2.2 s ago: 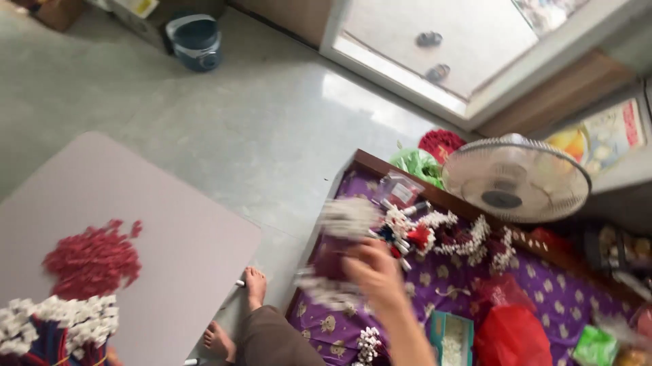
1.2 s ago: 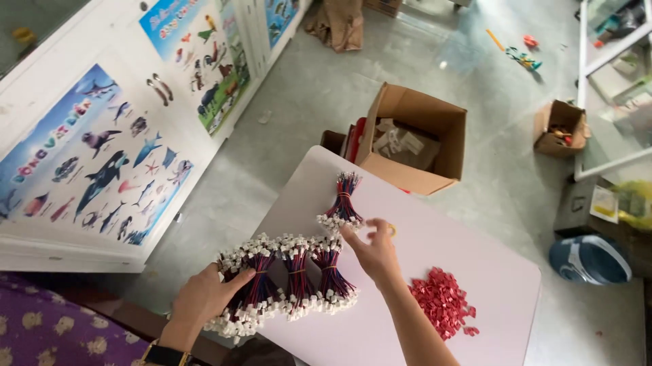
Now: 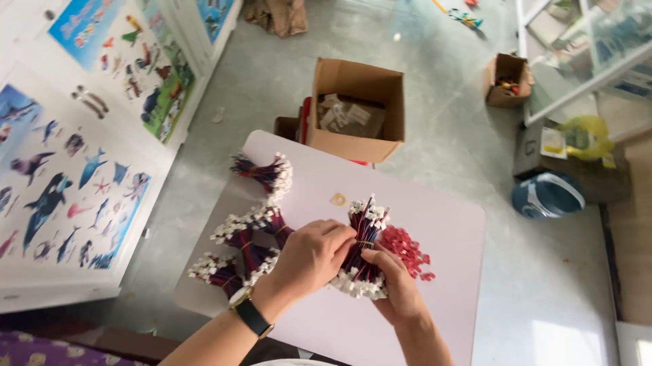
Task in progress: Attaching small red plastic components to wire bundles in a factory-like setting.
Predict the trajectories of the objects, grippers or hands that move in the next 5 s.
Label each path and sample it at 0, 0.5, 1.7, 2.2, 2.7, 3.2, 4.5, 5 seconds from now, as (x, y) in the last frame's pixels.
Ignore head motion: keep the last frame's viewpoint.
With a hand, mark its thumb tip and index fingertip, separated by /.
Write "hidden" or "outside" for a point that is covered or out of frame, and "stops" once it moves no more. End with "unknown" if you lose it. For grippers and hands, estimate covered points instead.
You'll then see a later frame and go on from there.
red and blue wire bundle with white connectors: (364, 247) (305, 222) (240, 226) (264, 190) (248, 196) (231, 254) (282, 240) (267, 242)
yellow rubber band: (365, 243) (305, 218) (225, 220) (226, 207) (205, 197) hidden (156, 201) (156, 201)
left hand: (348, 244)/(348, 237) (265, 218)/(267, 218) (191, 194)/(164, 181) (201, 215)/(192, 234) (151, 192)/(176, 204) (203, 190)/(195, 179) (270, 260)/(259, 247) (289, 190)/(291, 161)
right hand: (366, 253)/(353, 246) (302, 232)/(296, 222) (233, 245)/(223, 217) (259, 219)/(246, 208) (240, 208)/(229, 199) (262, 242)/(220, 223) (286, 235)/(278, 197) (292, 265)/(280, 214)

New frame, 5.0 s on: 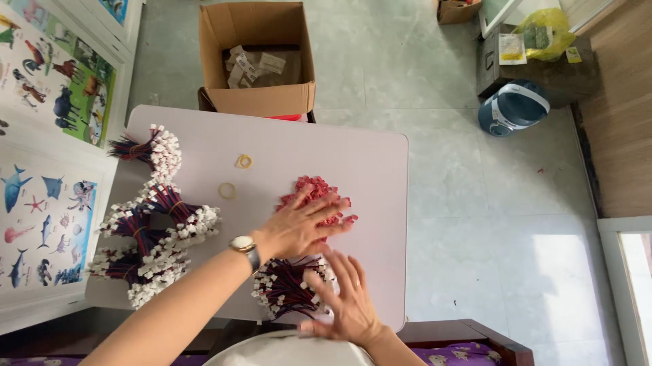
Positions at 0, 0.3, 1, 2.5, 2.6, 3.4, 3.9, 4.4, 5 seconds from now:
small bunch of wires with white connectors: hidden hidden (294, 228) (287, 234) (287, 234) (287, 224) (290, 221) (291, 219) (285, 198)
left hand: (333, 243)/(348, 217) (329, 223)/(348, 206) (280, 238)/(274, 235) (286, 234)/(291, 225) (289, 233)/(292, 226) (290, 227)/(294, 215) (289, 223)/(293, 214) (299, 219)/(303, 211) (293, 202)/(291, 199)
right hand: (299, 321)/(312, 265) (308, 330)/(300, 299) (306, 230)/(307, 217) (305, 232)/(308, 225) (305, 231)/(311, 223) (311, 221)/(309, 222) (311, 221)/(306, 223) (313, 215)/(306, 218) (310, 231)/(312, 222)

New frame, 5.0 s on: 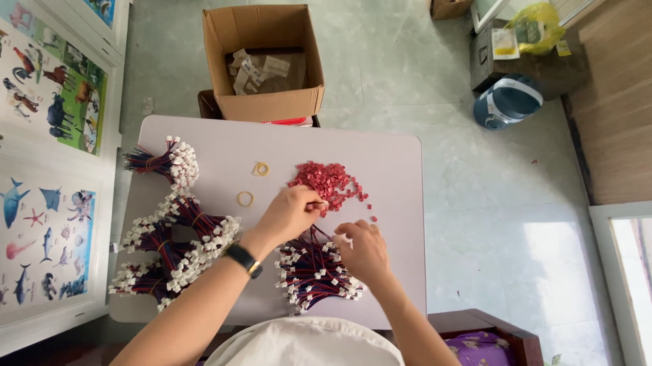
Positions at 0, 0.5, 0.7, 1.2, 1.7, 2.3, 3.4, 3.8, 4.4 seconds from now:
small bunch of wires with white connectors: (313, 206) (317, 219) (337, 211) (372, 205) (301, 204) (311, 230) (316, 218) (374, 198) (356, 202)
left hand: (321, 210)/(318, 206) (322, 226)/(322, 222) (343, 216)/(341, 212) (374, 207)/(373, 203) (316, 214)/(316, 214) (320, 236)/(324, 226) (316, 223)/(322, 214) (371, 199)/(366, 196) (368, 213)/(367, 213)
right hand: (337, 238)/(338, 229) (321, 256)/(324, 243) (316, 249)/(319, 243) (320, 241)/(323, 234) (311, 241)/(312, 232) (332, 236)/(333, 231) (319, 252)/(322, 255) (330, 278)/(334, 273) (375, 221)/(365, 225)

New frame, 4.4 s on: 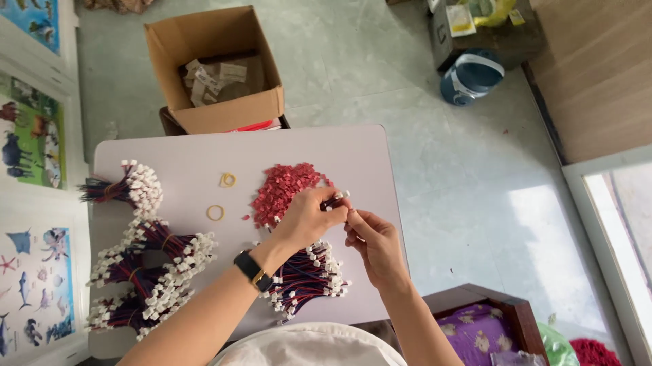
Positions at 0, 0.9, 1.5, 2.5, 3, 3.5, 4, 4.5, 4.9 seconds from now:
small bunch of wires with white connectors: (332, 200) (311, 220) (311, 221) (321, 194) (333, 193) (320, 220) (315, 224) (311, 218) (293, 183)
left hand: (345, 209)/(345, 209) (325, 225)/(327, 217) (315, 221)/(319, 213) (329, 203)/(326, 191) (331, 199)/(328, 197) (335, 228)/(332, 215) (329, 227)/(328, 214) (330, 222)/(326, 216) (308, 187)/(311, 181)
right hand: (355, 216)/(346, 221) (340, 222)/(330, 228) (329, 218)/(325, 224) (286, 284)/(293, 281) (325, 255)/(322, 254) (345, 216)/(346, 208) (346, 219)/(335, 229) (340, 210)/(330, 221) (284, 289)/(296, 286)

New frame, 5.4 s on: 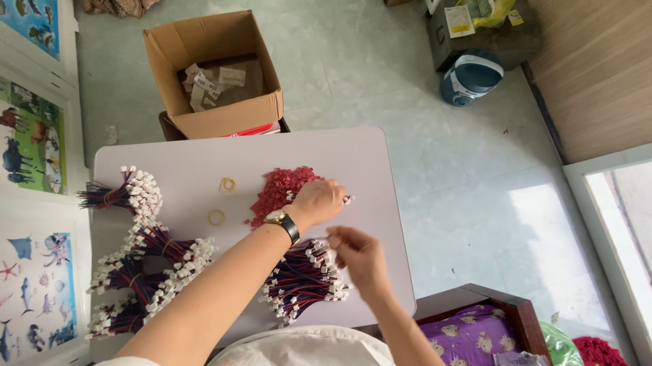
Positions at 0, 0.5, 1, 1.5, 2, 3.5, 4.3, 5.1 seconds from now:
small bunch of wires with white connectors: (342, 199) (318, 211) (313, 221) (315, 220) (298, 226) (304, 226) (288, 216) (298, 214)
left hand: (341, 198)/(337, 197) (334, 214)/(331, 209) (324, 225)/(326, 214) (330, 226)/(323, 217) (299, 235)/(292, 228) (317, 231)/(316, 222) (293, 225)/(282, 219) (307, 225)/(305, 220)
right hand: (335, 240)/(330, 234) (344, 213)/(336, 217) (337, 219)/(329, 226) (339, 216)/(332, 225) (319, 257)/(318, 252) (329, 223)/(322, 231) (307, 251)/(308, 246) (322, 217)/(320, 207)

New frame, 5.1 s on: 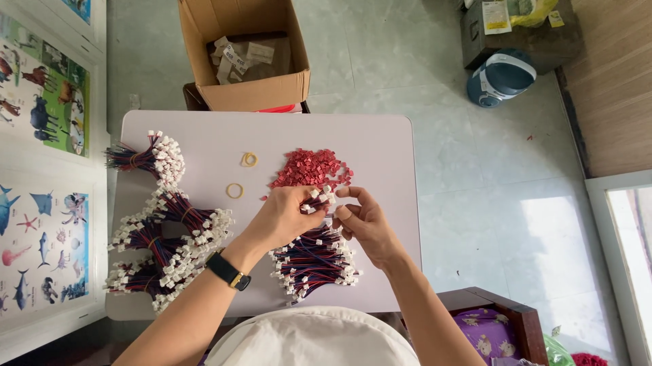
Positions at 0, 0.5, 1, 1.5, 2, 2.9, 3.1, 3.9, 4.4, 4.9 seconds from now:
small bunch of wires with white connectors: (317, 200) (317, 201) (317, 206) (319, 200) (314, 197) (311, 209) (310, 208) (313, 214) (296, 209) (348, 182)
left hand: (325, 212)/(323, 207) (326, 208)/(323, 204) (326, 208)/(325, 197) (319, 201)/(315, 197) (323, 202)/(321, 193) (322, 213)/(326, 199) (323, 216)/(324, 204) (327, 221)/(325, 212) (298, 213)/(298, 207) (344, 183)/(347, 176)
right hand: (340, 206)/(338, 196) (340, 203)/(330, 211) (339, 197)/(333, 212) (320, 246)/(322, 238) (330, 206)/(323, 212) (338, 207)/(328, 209) (338, 209)/(334, 201) (337, 214)/(327, 220) (336, 265)/(343, 255) (342, 251)/(342, 247)

